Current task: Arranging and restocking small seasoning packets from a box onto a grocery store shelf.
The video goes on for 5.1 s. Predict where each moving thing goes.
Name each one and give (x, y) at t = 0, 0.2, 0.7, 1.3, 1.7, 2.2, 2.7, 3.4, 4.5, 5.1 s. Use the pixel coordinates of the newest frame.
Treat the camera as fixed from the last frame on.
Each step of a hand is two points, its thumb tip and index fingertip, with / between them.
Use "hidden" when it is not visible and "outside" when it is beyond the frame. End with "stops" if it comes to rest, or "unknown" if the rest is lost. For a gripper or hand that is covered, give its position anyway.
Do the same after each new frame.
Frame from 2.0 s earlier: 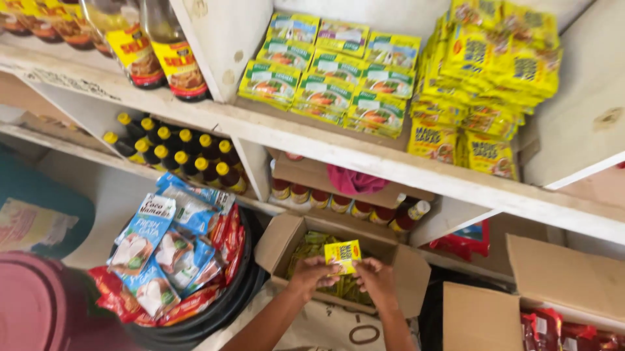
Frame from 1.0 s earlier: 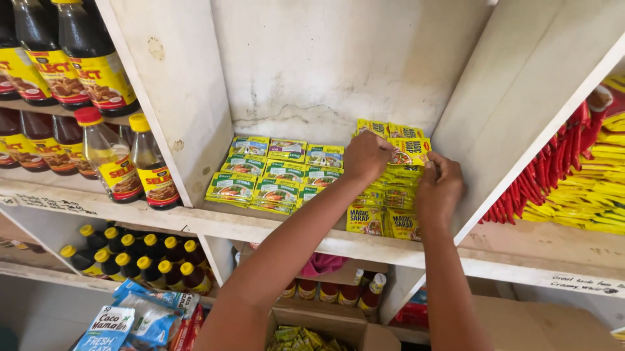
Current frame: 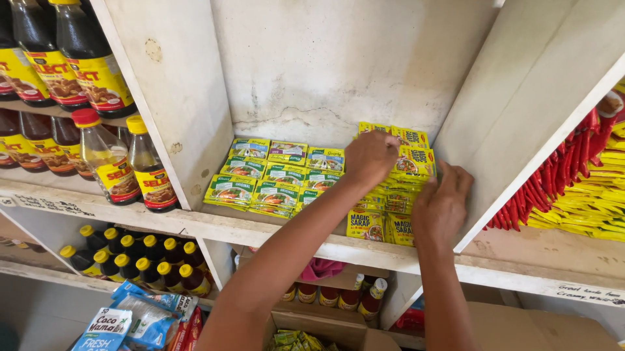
yellow Magic Sarap seasoning packet: hidden hidden hidden hidden hidden hidden hidden outside (339, 332) (372, 238)
left hand: (390, 149)/(396, 152) (375, 178)/(377, 175) outside outside outside outside outside outside (320, 347)/(320, 341) (360, 246)/(353, 231)
right hand: (433, 180)/(442, 163) (421, 227)/(428, 209) outside outside outside outside outside outside (350, 339)/(346, 337) (383, 238)/(394, 233)

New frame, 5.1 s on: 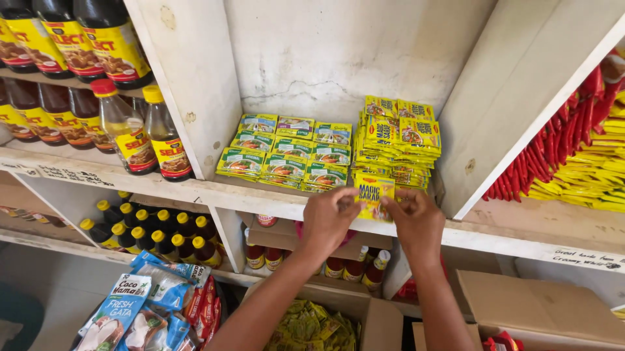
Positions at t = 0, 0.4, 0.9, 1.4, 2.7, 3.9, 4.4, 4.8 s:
left hand: (363, 205)/(357, 193) (362, 192)/(358, 192) (353, 200)/(349, 201) (349, 201)/(347, 201) (345, 205)/(346, 199) (412, 200)/(409, 186) (318, 277)/(319, 270) (298, 334)/(293, 340)
right hand: (384, 199)/(395, 196) (383, 194)/(391, 192) (386, 193)/(388, 194) (396, 195)/(394, 192) (436, 206)/(436, 200) (445, 211)/(435, 196) (352, 296)/(351, 288) (336, 338)/(331, 332)

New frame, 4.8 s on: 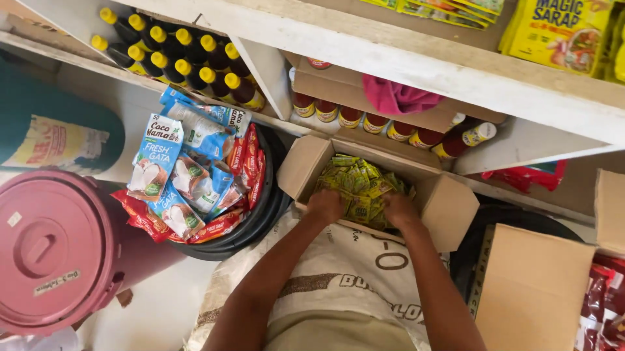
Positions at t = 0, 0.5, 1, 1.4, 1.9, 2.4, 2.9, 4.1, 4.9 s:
yellow Magic Sarap seasoning packet: hidden hidden (371, 192) (374, 201) (376, 202) (402, 201) outside outside outside
left hand: (346, 196)/(339, 200) (341, 202)/(339, 202) (345, 196)/(342, 196) (351, 188)/(356, 201) (365, 196)/(364, 185) (389, 216)/(389, 199) (594, 129)/(582, 117) (619, 45)/(601, 46) (528, 187)/(528, 169)
right hand: (384, 204)/(380, 197) (375, 197)/(375, 180) (376, 203)/(378, 190) (389, 210)/(399, 197) (417, 210)/(419, 198) (415, 205)/(411, 199) outside outside (576, 185)/(588, 166)

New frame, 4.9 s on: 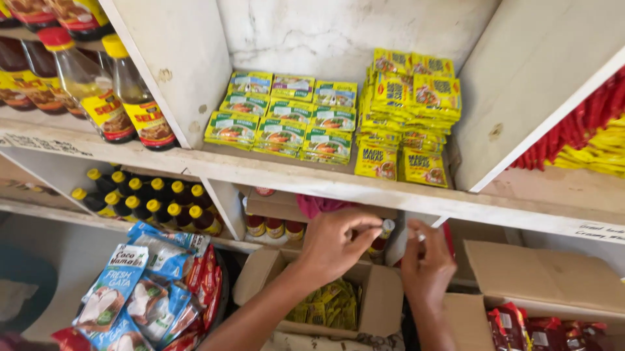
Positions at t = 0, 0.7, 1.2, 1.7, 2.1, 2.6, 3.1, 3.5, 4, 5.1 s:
yellow Magic Sarap seasoning packet: hidden hidden hidden hidden hidden hidden (317, 279) (315, 295) (322, 304) (388, 186)
left hand: (378, 230)/(378, 223) (300, 319)/(296, 319) (297, 320)/(295, 322) (300, 323)/(295, 322) (298, 321)/(295, 324) (296, 316)/(292, 320) (290, 282)/(308, 296) (308, 291)/(311, 287) (317, 308)/(314, 305) (370, 189)/(369, 184)
right hand: (416, 231)/(416, 219) (321, 320)/(324, 318) (322, 319)/(323, 315) (329, 333)/(331, 323) (325, 328)/(329, 305) (322, 310)/(326, 303) (330, 302)/(324, 288) (338, 305)/(331, 298) (332, 299)/(329, 298) (411, 193)/(413, 190)

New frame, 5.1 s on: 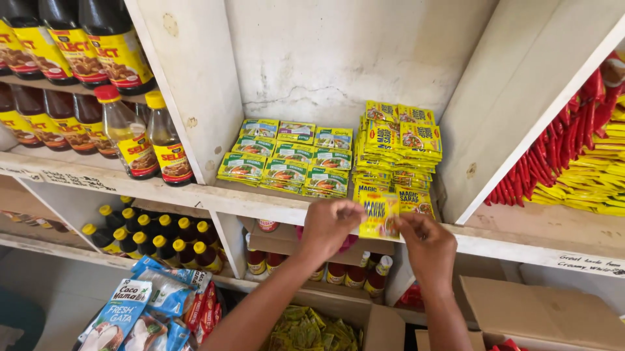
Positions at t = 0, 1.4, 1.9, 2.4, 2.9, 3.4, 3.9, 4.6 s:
yellow Magic Sarap seasoning packet: (379, 214) (369, 193) (378, 201) (373, 197) stops
left hand: (363, 217)/(362, 213) (346, 183)/(350, 181) (376, 204)/(393, 179) (352, 199)/(371, 181) (327, 189)/(341, 179) (345, 195)/(355, 192) (347, 197)/(354, 188) (356, 206)/(353, 194)
right hand: (399, 221)/(402, 219) (403, 186)/(399, 179) (450, 193)/(440, 183) (430, 209)/(430, 194) (425, 207)/(426, 192) (423, 206)/(428, 187) (421, 202)/(427, 188) (430, 198)/(428, 188)

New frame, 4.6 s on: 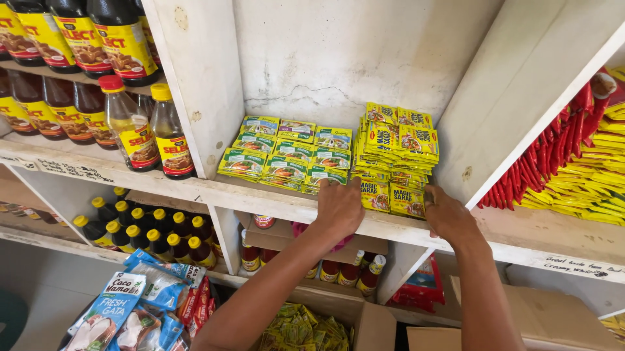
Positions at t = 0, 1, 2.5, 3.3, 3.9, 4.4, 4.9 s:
yellow Magic Sarap seasoning packet: (407, 200) (412, 201) (417, 199) (418, 197) (426, 206) hidden hidden
yellow Magic Sarap seasoning packet: (374, 195) (381, 196) (384, 197) (384, 195) (391, 199) stops
left hand: (357, 203)/(354, 192) (361, 200)/(361, 193) (370, 200)/(368, 191) (363, 203)/(366, 197) (305, 269)/(315, 258) (279, 335)/(285, 328) outside
right hand: (428, 198)/(427, 188) (432, 209)/(427, 197) (412, 221)/(411, 208) (406, 216)/(407, 204) (359, 290)/(355, 279) outside (322, 349)/outside

